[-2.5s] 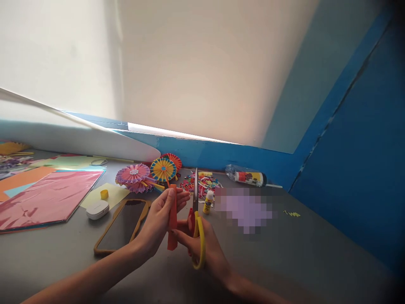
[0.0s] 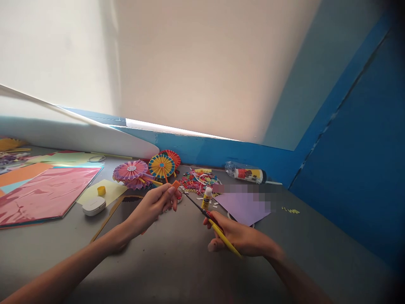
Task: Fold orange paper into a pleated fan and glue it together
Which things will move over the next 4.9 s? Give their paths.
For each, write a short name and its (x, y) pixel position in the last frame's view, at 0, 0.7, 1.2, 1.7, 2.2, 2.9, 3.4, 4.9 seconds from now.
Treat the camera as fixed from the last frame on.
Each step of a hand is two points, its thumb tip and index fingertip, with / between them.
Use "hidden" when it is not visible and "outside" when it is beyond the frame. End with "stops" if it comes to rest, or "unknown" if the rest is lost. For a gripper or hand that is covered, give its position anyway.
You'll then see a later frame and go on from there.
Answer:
red and yellow scissors: (212, 221) (207, 224) (204, 226) (204, 229) (204, 230) (219, 213) (216, 213) hidden
orange pleated paper strip: (173, 189) (179, 197) (181, 199) (181, 201) (183, 206) (191, 225) (180, 244) (180, 244)
left hand: (177, 188)/(180, 201) (183, 200)/(184, 210) (183, 202)/(186, 213) (183, 202)/(186, 213) (186, 208)/(189, 220) (194, 229)/(199, 226) (189, 232)/(201, 216) unknown
right hand: (207, 247)/(204, 227) (199, 248)/(198, 230) (193, 228)/(203, 231) (192, 229)/(206, 238) (192, 232)/(205, 237) (207, 210)/(214, 224) (214, 209)/(219, 210) (194, 232)/(187, 220)

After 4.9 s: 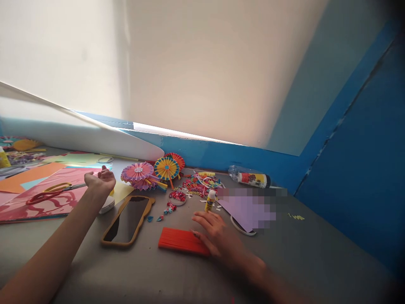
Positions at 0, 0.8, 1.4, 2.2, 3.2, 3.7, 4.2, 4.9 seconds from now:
orange pleated paper strip: (184, 241) (189, 233) (198, 211) (199, 227) (201, 209) (192, 222) (191, 218) (195, 216)
right hand: (198, 232)/(191, 220) (203, 231)/(204, 236) (209, 212)/(205, 217) (204, 228)/(203, 226) (204, 217)/(199, 209) (207, 223)/(193, 212) (209, 224)/(193, 212) (208, 218)/(203, 215)

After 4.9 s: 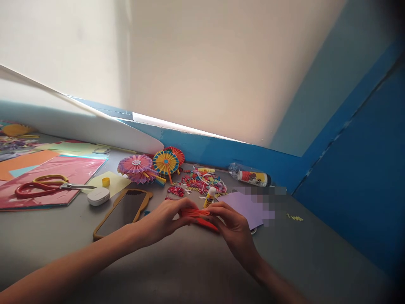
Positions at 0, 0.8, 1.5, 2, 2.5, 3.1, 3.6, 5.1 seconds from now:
orange pleated paper strip: (196, 214) (199, 219) (200, 217) (200, 218) (202, 233) (200, 227) (196, 224) (187, 199)
left hand: (195, 222)/(197, 213) (192, 223)/(201, 221) (195, 220)/(202, 220) (193, 224)/(197, 226) (196, 232)/(199, 237) (196, 232)/(202, 239) (202, 232)/(203, 244) (193, 200)/(192, 211)
right hand: (208, 217)/(203, 212) (204, 219)/(203, 219) (207, 218)/(206, 218) (201, 225)/(202, 225) (205, 229)/(207, 242) (205, 224)/(203, 238) (200, 219)/(201, 227) (213, 209)/(218, 204)

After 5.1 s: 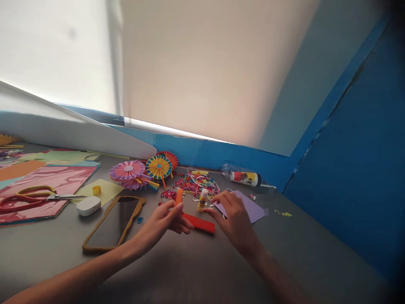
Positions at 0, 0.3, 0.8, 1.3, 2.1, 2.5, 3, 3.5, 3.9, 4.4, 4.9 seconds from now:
orange pleated paper strip: (178, 203) (178, 198) (170, 208) (180, 243) (189, 249) (188, 251) (187, 255) stops
orange pleated paper strip: (196, 223) (189, 222) (232, 189) (234, 209) stops
yellow glue stick: (202, 200) (202, 200) (202, 200) (202, 200) (202, 200) (202, 199) (199, 218) (193, 221) (193, 219) (193, 228) (197, 226)
left hand: (184, 202)/(184, 214) (182, 200)/(185, 207) (184, 202)/(185, 199) (183, 216)/(190, 257) (196, 273)/(192, 251) (196, 275)/(201, 234) (194, 282)/(188, 209) (195, 282)/(183, 206) (195, 284)/(184, 210) (195, 283)/(182, 210) (194, 283)/(185, 213)
right hand: (204, 211)/(210, 205) (198, 229)/(187, 214) (228, 189)/(236, 176) (189, 237)/(182, 232) (195, 221)/(191, 212) (216, 208)/(197, 195) (189, 218)/(194, 225) (185, 228)/(185, 231) (185, 229)/(192, 234) (184, 234)/(192, 241) (188, 230)/(193, 238)

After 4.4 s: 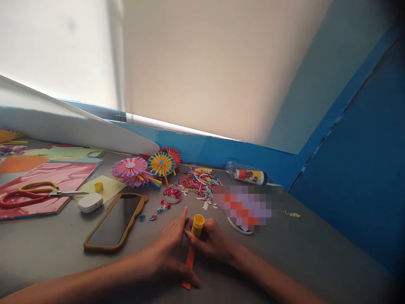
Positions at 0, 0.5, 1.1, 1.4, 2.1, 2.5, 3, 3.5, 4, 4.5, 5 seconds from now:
orange pleated paper strip: (190, 257) (190, 255) (192, 250) (192, 248) (192, 247) (189, 257) (189, 240) (195, 234) (196, 221) (201, 203) (204, 220)
yellow glue stick: (197, 228) (202, 227) (207, 219) (203, 209) (201, 211) (197, 236) (220, 193) (212, 203) stops
left hand: (199, 285)/(185, 208) (198, 285)/(188, 211) (200, 285)/(190, 213) (200, 286)/(188, 211) (198, 282)/(187, 210) (198, 282)/(186, 210) (195, 270)/(189, 216) (182, 232)/(184, 224) (185, 220)/(184, 212) (189, 209)/(182, 204) (192, 218)/(198, 221)
right hand: (187, 234)/(196, 241) (191, 230)/(197, 238) (196, 220)/(201, 228) (196, 211)/(203, 217) (194, 214)/(204, 220) (187, 240)/(195, 248) (222, 196)/(211, 183) (220, 206)/(205, 199) (223, 199)/(210, 196) (205, 212)/(204, 200) (199, 225)/(196, 221)

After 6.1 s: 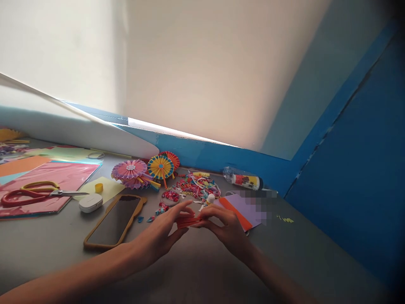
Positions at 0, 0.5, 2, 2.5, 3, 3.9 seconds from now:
orange pleated paper strip: (190, 221) (195, 224) (191, 232) (193, 232) (192, 234) (195, 229)
left hand: (186, 228)/(195, 203) (189, 228)/(198, 229) (196, 234)/(196, 250) stops
right hand: (200, 222)/(199, 220) (199, 221)/(198, 224) (193, 223)/(195, 237) (194, 222)/(197, 237) (193, 225)/(196, 238) (199, 221)/(200, 231)

